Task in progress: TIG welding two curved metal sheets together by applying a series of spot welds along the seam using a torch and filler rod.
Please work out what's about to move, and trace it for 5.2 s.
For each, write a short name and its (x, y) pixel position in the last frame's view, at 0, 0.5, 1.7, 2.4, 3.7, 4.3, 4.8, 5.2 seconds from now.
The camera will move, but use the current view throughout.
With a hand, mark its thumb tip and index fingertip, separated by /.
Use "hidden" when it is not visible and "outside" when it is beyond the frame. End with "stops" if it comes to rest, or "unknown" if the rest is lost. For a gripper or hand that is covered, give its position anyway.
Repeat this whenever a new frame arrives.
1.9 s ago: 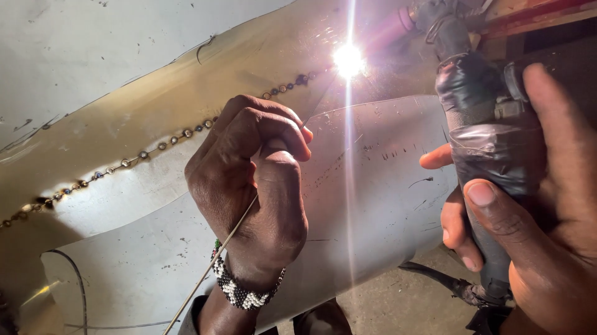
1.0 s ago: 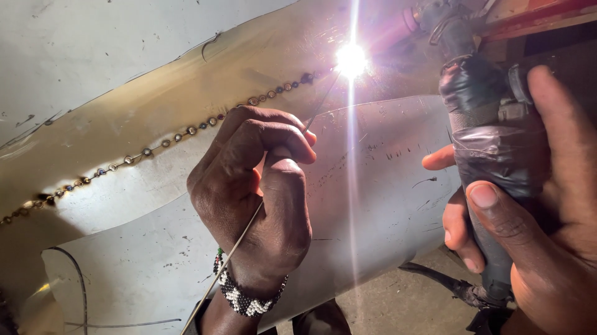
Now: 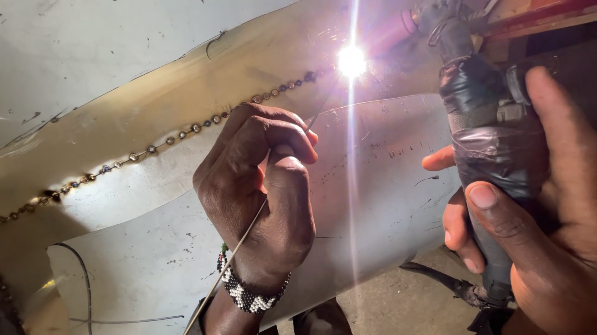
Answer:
tape-wrapped TIG torch with pink nozzle: (492, 141) (491, 143) (491, 145) (490, 144) (486, 145) (484, 147) stops
thin metal filler rod: (264, 204) (264, 205) (258, 211) (256, 219) (255, 219) (254, 221) stops
left hand: (284, 162)/(310, 171) (283, 165)/(309, 172) (278, 171)/(302, 172) (271, 180)/(298, 187) (268, 181)/(298, 184) (268, 179)/(295, 185) (267, 181)/(294, 187) (265, 179)/(290, 190)
right hand: (487, 189)/(536, 74) (488, 191)/(534, 74) (483, 188)/(532, 74) (486, 186)/(532, 74) (483, 188)/(524, 75) stops

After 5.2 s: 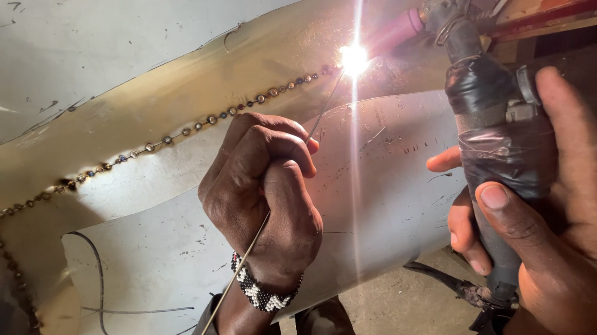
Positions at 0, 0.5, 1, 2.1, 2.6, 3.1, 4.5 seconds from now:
tape-wrapped TIG torch with pink nozzle: (502, 141) (499, 143) (498, 146) (493, 147) (490, 149) (489, 151) (481, 152)
left hand: (283, 170)/(309, 181) (282, 173)/(307, 184) (279, 175)/(305, 184) (275, 182)/(305, 187) (276, 180)/(307, 186) (275, 179)/(302, 187) (271, 184)/(300, 190)
right hand: (498, 186)/(550, 71) (492, 188)/(545, 72) (489, 194)/(545, 78) (485, 194)/(540, 82) (482, 198)/(541, 80) (480, 199)/(538, 84) (473, 201)/(529, 87)

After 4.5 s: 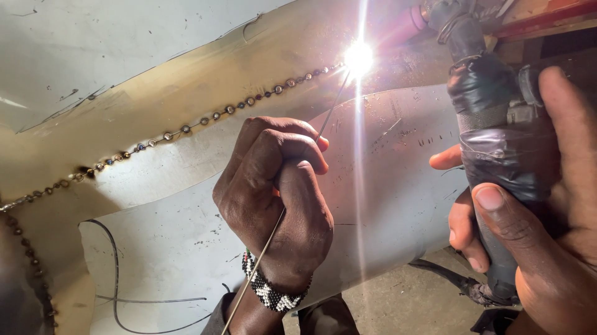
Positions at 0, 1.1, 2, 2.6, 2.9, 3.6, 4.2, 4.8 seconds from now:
tape-wrapped TIG torch with pink nozzle: (503, 141) (496, 143) (495, 143) (493, 145) (492, 146) (490, 144) (486, 152) (487, 151)
thin metal filler rod: (284, 210) (283, 211) (282, 212) (282, 213) (283, 213) (268, 216) (233, 216) (248, 213)
left hand: (291, 172)/(321, 177) (288, 171)/(318, 176) (287, 173)/(317, 178) (288, 175)/(318, 180) (287, 173)/(317, 178) (280, 175)/(310, 181) (285, 158)/(290, 167) (284, 157)/(305, 152)
right hand: (494, 189)/(552, 76) (488, 190)/(540, 77) (484, 191)/(543, 77) (483, 191)/(540, 77) (481, 192)/(539, 79) (481, 190)/(537, 75) (462, 186)/(497, 83) (474, 189)/(529, 84)

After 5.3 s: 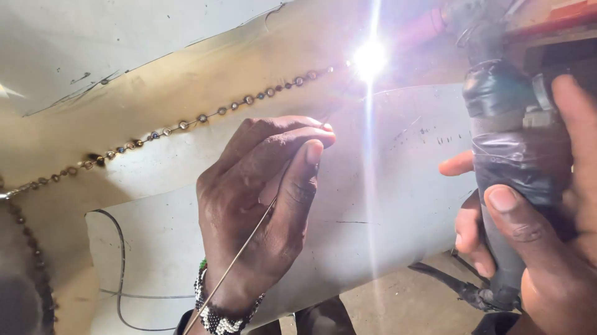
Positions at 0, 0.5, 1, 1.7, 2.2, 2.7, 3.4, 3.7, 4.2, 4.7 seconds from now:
tape-wrapped TIG torch with pink nozzle: (516, 146) (514, 147) (512, 145) (512, 146) (508, 145) (507, 147) stops
right hand: (505, 187)/(561, 78) (502, 188)/(561, 78) (501, 184)/(565, 75) (503, 189)/(563, 76) (499, 187)/(558, 76) (498, 190)/(557, 79) (497, 191)/(552, 79) (498, 188)/(555, 79) (496, 188)/(551, 76) (493, 191)/(548, 74)

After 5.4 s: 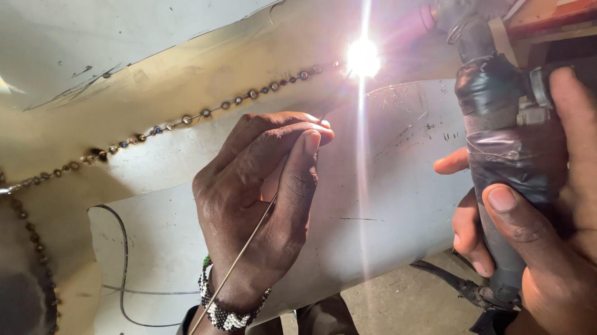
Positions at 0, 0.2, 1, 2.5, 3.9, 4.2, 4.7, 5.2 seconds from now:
tape-wrapped TIG torch with pink nozzle: (511, 142) (510, 142) (509, 143) (506, 142) (500, 146) (499, 149) (496, 147) (495, 146)
thin metal filler rod: (271, 203) (272, 203) (271, 205) (268, 205) (264, 207) (263, 207) (257, 210) (255, 211)
left hand: (308, 139)/(330, 139) (309, 140)/(330, 139) (303, 141)/(325, 146) (295, 139)/(318, 156) (287, 138)/(312, 163) (285, 142)/(307, 163) (276, 142)/(302, 167) (277, 141)/(300, 169)
right hand: (503, 186)/(561, 72) (501, 185)/(558, 72) (501, 187)/(558, 70) (503, 188)/(559, 70) (497, 193)/(551, 72) (494, 195)/(547, 76) (489, 194)/(542, 76) (488, 191)/(542, 75)

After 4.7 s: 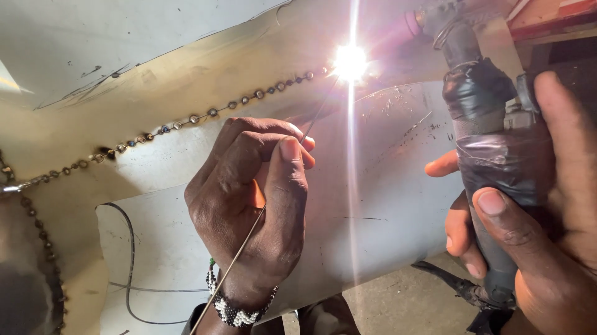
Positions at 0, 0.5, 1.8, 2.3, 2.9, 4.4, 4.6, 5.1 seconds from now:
tape-wrapped TIG torch with pink nozzle: (499, 147) (497, 147) (492, 151) (490, 153) (487, 151) stops
thin metal filler rod: (263, 208) (261, 209) (257, 212) (257, 213) (256, 214) (244, 218) (245, 217) (249, 215)
left hand: (282, 142)/(307, 167) (283, 141)/(305, 168) (275, 143)/(301, 173) (271, 145)/(298, 176) (271, 145)/(297, 176) (254, 150)/(288, 174) (254, 149)/(288, 174) (264, 146)/(297, 171)
right hand: (492, 194)/(545, 77) (490, 191)/(545, 76) (485, 199)/(539, 82) (482, 201)/(536, 81) (484, 197)/(533, 80) (477, 195)/(528, 75) (480, 199)/(529, 76) (481, 197)/(540, 77)

